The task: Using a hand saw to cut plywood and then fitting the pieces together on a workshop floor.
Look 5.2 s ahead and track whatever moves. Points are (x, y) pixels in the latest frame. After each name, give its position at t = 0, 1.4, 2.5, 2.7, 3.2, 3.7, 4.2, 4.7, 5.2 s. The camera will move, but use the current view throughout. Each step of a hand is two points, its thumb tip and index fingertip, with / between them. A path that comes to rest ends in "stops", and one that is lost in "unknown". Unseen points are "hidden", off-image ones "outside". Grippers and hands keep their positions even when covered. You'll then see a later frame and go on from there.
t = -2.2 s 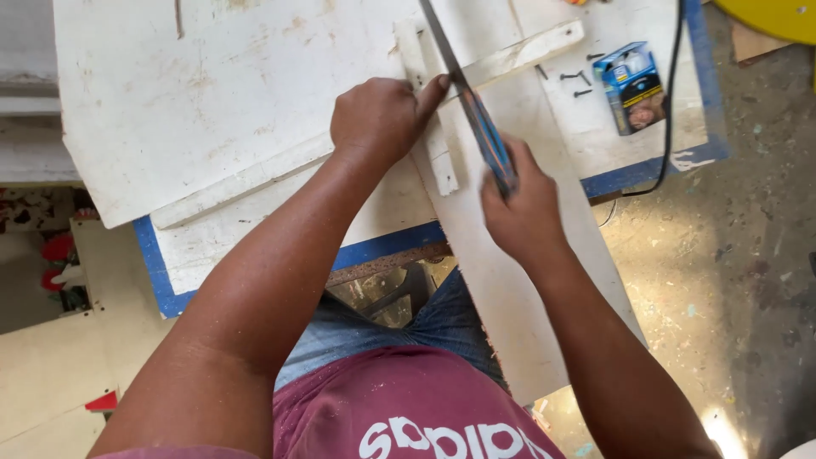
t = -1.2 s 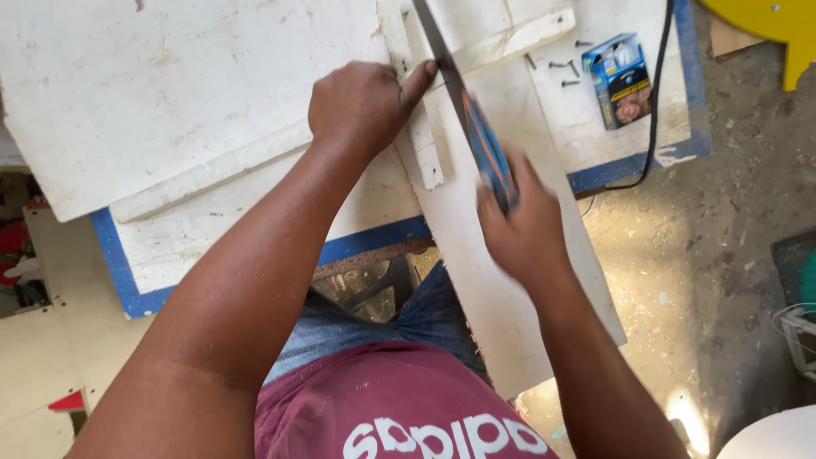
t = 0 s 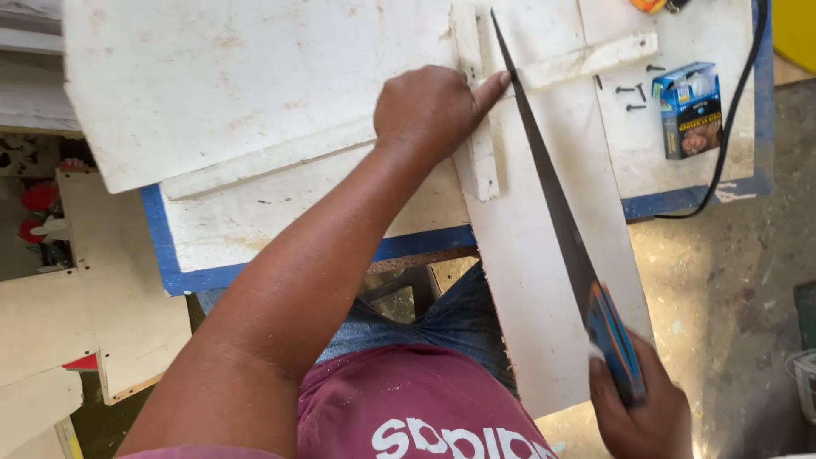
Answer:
hand saw with blue and orange handle: (566, 229) (550, 210) (558, 229) (519, 70) (562, 251) (521, 62) (535, 146) (520, 71) (554, 235)
left hand: (506, 73)/(445, 120) (506, 76)/(448, 120) (506, 79)/(444, 125) (507, 75)/(455, 101) (505, 75)/(454, 108) (508, 74)/(453, 117) (504, 78)/(442, 125) stops
right hand: (597, 353)/(607, 317) (578, 335)/(584, 299) (591, 342)/(597, 312) (543, 199)/(545, 170) (584, 380)/(597, 344) (539, 192)/(540, 164) (561, 270)/(568, 244) (535, 210)/(557, 156) (580, 350)/(595, 316)

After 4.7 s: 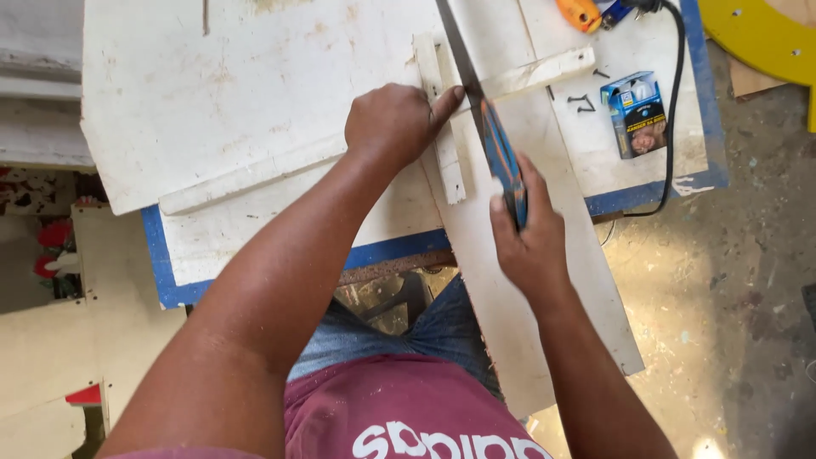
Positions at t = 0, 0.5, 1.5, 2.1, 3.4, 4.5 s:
hand saw with blue and orange handle: (469, 83) (525, 233) (493, 153) (540, 265) (457, 59) (494, 168)
right hand: (495, 205)/(514, 156) (555, 341)/(569, 309) (525, 263)/(540, 233) (570, 387)/(587, 360) (485, 150)/(489, 114) (524, 276)/(538, 242)

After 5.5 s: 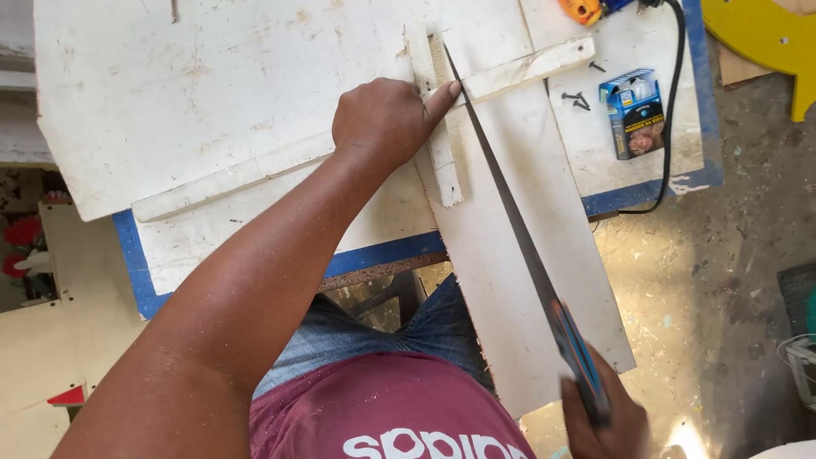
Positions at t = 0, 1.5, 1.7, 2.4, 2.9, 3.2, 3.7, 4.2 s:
hand saw with blue and orange handle: (529, 252) (455, 62) (495, 164) (463, 71) (521, 210) (455, 55) (525, 226) (460, 51)
right hand: (563, 373)/(575, 340) (486, 173)/(497, 139) (533, 296)/(542, 261) (489, 178)/(502, 145) (557, 324)/(568, 291) (491, 161)/(490, 130) (556, 344)/(569, 316) (486, 164)/(500, 128)

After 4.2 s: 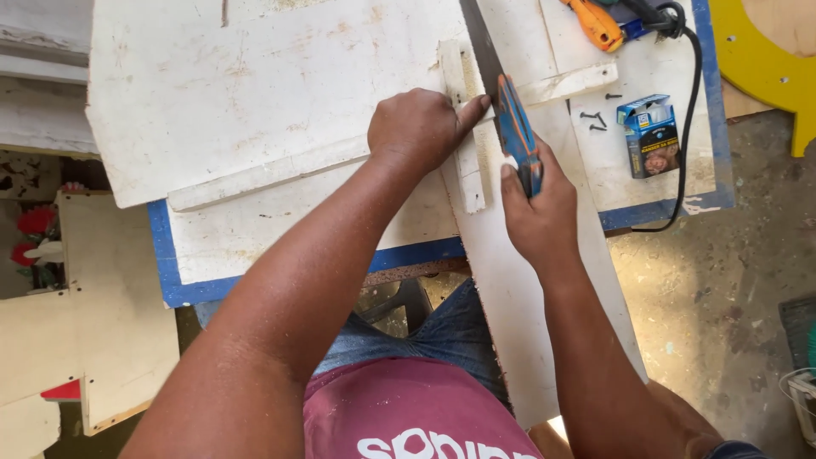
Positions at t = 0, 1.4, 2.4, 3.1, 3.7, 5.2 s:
hand saw with blue and orange handle: (488, 66) (518, 183) (498, 117) (534, 237) (502, 151) (486, 90)
right hand: (508, 172)/(521, 139) (525, 256)/(543, 231) (518, 232)/(528, 204) (556, 340)/(572, 306) (524, 266)/(535, 232) (508, 210)/(517, 174)

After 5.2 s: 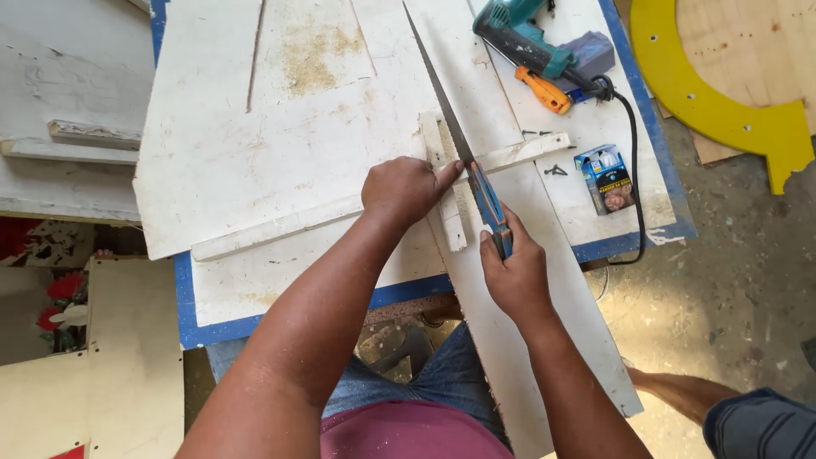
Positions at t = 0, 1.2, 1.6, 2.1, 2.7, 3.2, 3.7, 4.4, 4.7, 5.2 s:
hand saw with blue and orange handle: (460, 143) (525, 297) (457, 136) (522, 299) (467, 162) (490, 219) (509, 276) (462, 150) (530, 307) (454, 135)
right hand: (489, 241)/(494, 210) (549, 394)/(565, 367) (487, 242)/(496, 213) (546, 420)/(564, 381) (490, 267)/(503, 238) (517, 315)/(526, 287) (537, 377)/(545, 343) (490, 259)/(497, 225) (545, 412)/(559, 362) (481, 229)/(492, 199)

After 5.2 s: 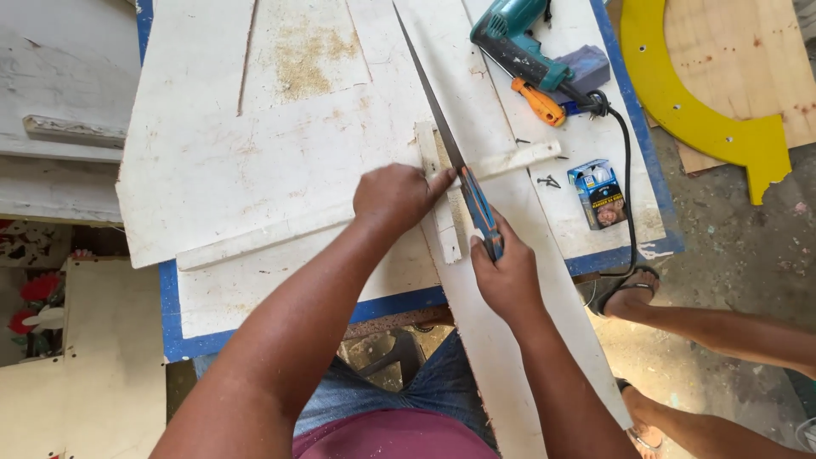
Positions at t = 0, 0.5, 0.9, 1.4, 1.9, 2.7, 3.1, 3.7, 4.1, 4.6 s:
hand saw with blue and orange handle: (450, 145) (506, 300) (456, 167) (495, 268) (451, 146) (466, 152) (463, 148) (525, 310) (465, 166) (519, 304)
left hand: (458, 171)/(417, 207) (460, 179)/(418, 216) (453, 174)/(418, 196) (452, 173)/(420, 194) (452, 203)/(422, 178) (468, 180)/(417, 215) (463, 174)/(420, 212) stops
right hand: (476, 240)/(486, 209) (534, 389)/(544, 358) (481, 276)/(487, 240) (518, 373)/(527, 334) (477, 252)/(483, 223) (485, 254)/(496, 216) (489, 248)/(496, 210) (557, 428)/(569, 392) (499, 272)/(503, 242) (555, 410)/(563, 371)

